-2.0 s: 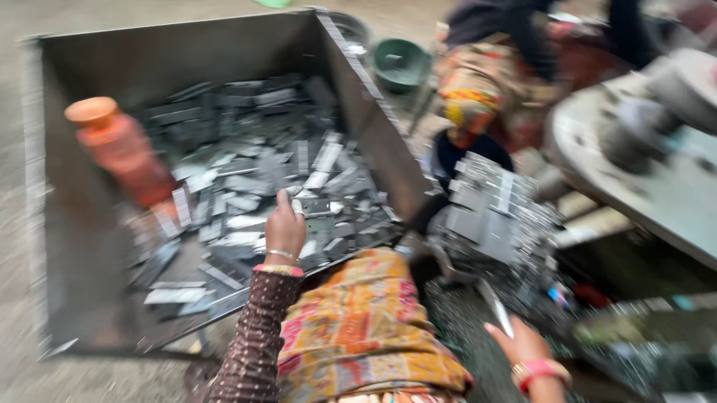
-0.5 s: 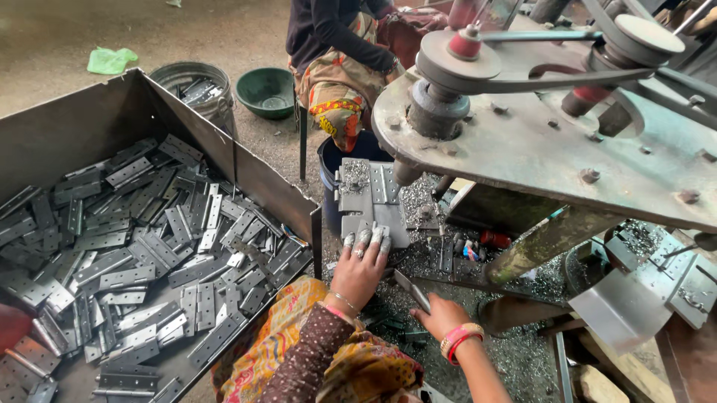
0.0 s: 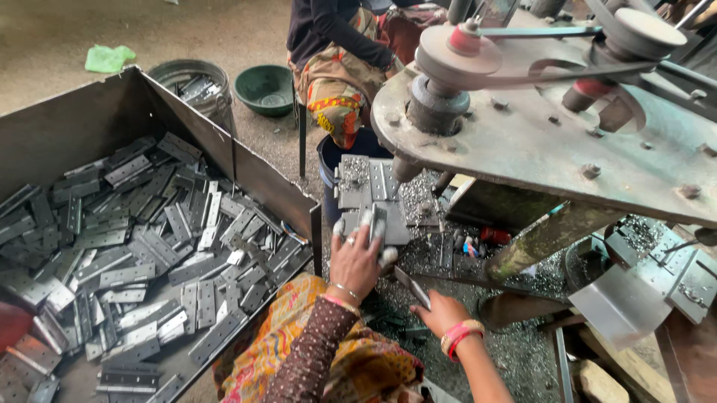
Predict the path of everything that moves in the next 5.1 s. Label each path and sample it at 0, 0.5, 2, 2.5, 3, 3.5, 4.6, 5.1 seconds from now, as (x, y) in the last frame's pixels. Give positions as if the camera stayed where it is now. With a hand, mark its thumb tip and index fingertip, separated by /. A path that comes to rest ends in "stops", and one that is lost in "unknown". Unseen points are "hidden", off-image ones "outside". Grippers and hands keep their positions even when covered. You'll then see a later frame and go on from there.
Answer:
metal machine lever: (414, 290) (414, 288) (413, 304) (412, 302) (412, 288) (414, 287) (409, 307) (406, 308)
steel hinge: (378, 222) (383, 208) (383, 190) (384, 185) (392, 237) (377, 213) (387, 201) (382, 192)
left hand: (380, 250)/(379, 222) (390, 232)/(384, 212) (382, 218)/(380, 212) (387, 214)/(382, 213) (390, 244)/(390, 235) (388, 233)/(367, 217) (388, 222)/(384, 209) (384, 220)/(380, 212)
right hand: (413, 305)/(433, 302) (414, 308)/(432, 306) (413, 320)/(427, 319) (414, 316)/(427, 313) (428, 288)/(442, 274) (427, 292)/(438, 279) (409, 324)/(422, 317) (407, 326)/(420, 316)

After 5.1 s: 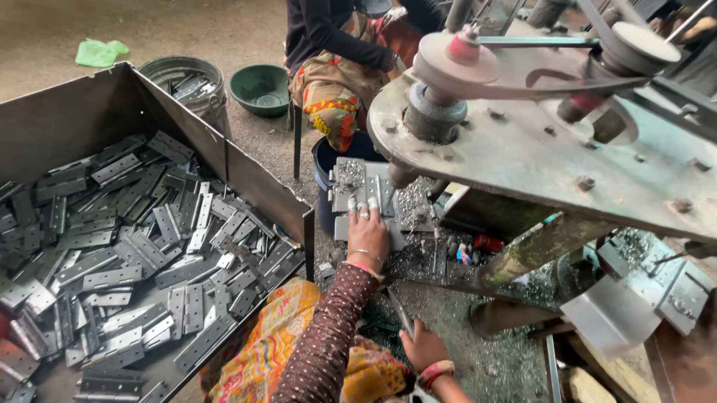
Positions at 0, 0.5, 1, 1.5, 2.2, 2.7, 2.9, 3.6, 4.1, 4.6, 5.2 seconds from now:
metal machine lever: (400, 311) (402, 315) (434, 282) (434, 284) (435, 288) (429, 284) (429, 283) (423, 283) (413, 290) (407, 294) (405, 304)
steel hinge: (379, 195) (381, 187) (394, 182) (394, 182) (394, 182) (394, 182) (394, 182) (394, 182) (394, 182) (394, 182) (384, 168)
steel hinge: hidden hidden hidden hidden hidden (131, 341) (129, 344) (140, 358) (359, 212) (385, 216) (384, 202)
left hand: (380, 223)/(376, 215) (383, 221)/(382, 214) (183, 319)/(171, 309) (148, 365)/(114, 369) (146, 309)/(135, 297) (145, 371)/(154, 343) (148, 378)/(153, 345) (158, 365)/(143, 352) (364, 239)/(347, 214) (387, 242)/(382, 226) (386, 227)/(381, 216)
right hand: (401, 329)/(414, 319) (405, 331)/(417, 324) (429, 305)/(443, 304) (430, 308)/(442, 305) (432, 310)/(449, 310) (431, 306)/(448, 305) (431, 304)/(447, 302) (422, 305)/(440, 301) (412, 311)/(429, 308) (408, 319)/(426, 314) (408, 327)/(420, 327)

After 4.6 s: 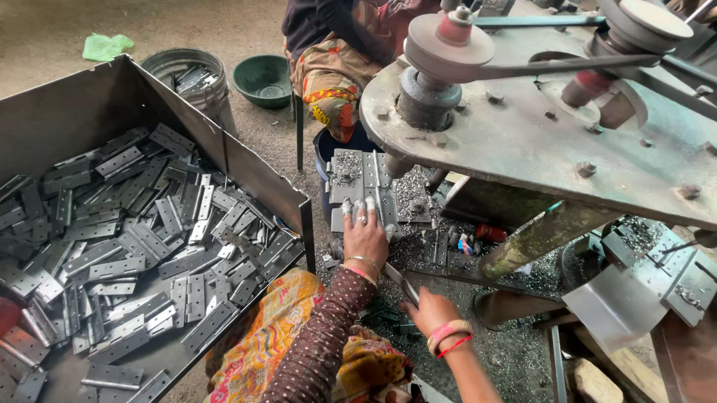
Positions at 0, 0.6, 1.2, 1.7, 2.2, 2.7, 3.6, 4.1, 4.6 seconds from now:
steel hinge: (378, 170) (374, 159) (373, 154) hidden hidden hidden hidden hidden hidden
steel hinge: (379, 207) (377, 193) (378, 190) (379, 179) (379, 172) (383, 213) (369, 208) (382, 205) (379, 201)
left hand: (380, 233)/(375, 217) (380, 218)/(375, 208) (382, 214)/(376, 205) (385, 201)/(377, 193) (383, 200)/(375, 195) (383, 241)/(379, 226) (366, 227)/(357, 206) (383, 222)/(377, 203) (379, 223)/(375, 204)
right hand: (405, 309)/(423, 304) (405, 317)/(418, 316) (405, 315)/(418, 312) (407, 312)/(419, 307) (407, 313)/(419, 308) (417, 284)/(429, 276) (412, 291)/(422, 285) (404, 312)/(417, 310) (402, 312)/(413, 311)

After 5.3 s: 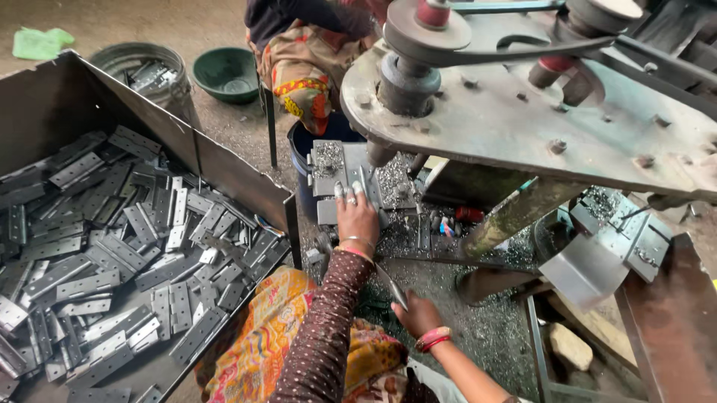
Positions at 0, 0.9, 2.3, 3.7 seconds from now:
metal machine lever: (393, 288) (393, 289) (399, 285) (429, 275)
steel hinge: (363, 187) (365, 182) (364, 173) (384, 166)
left hand: (369, 212)/(363, 200) (369, 208)/(364, 201) (367, 202)/(362, 195) (119, 369)/(105, 341)
right hand: (394, 310)/(406, 306) (397, 309)/(410, 309) (399, 305)/(416, 301) (445, 269)/(454, 268)

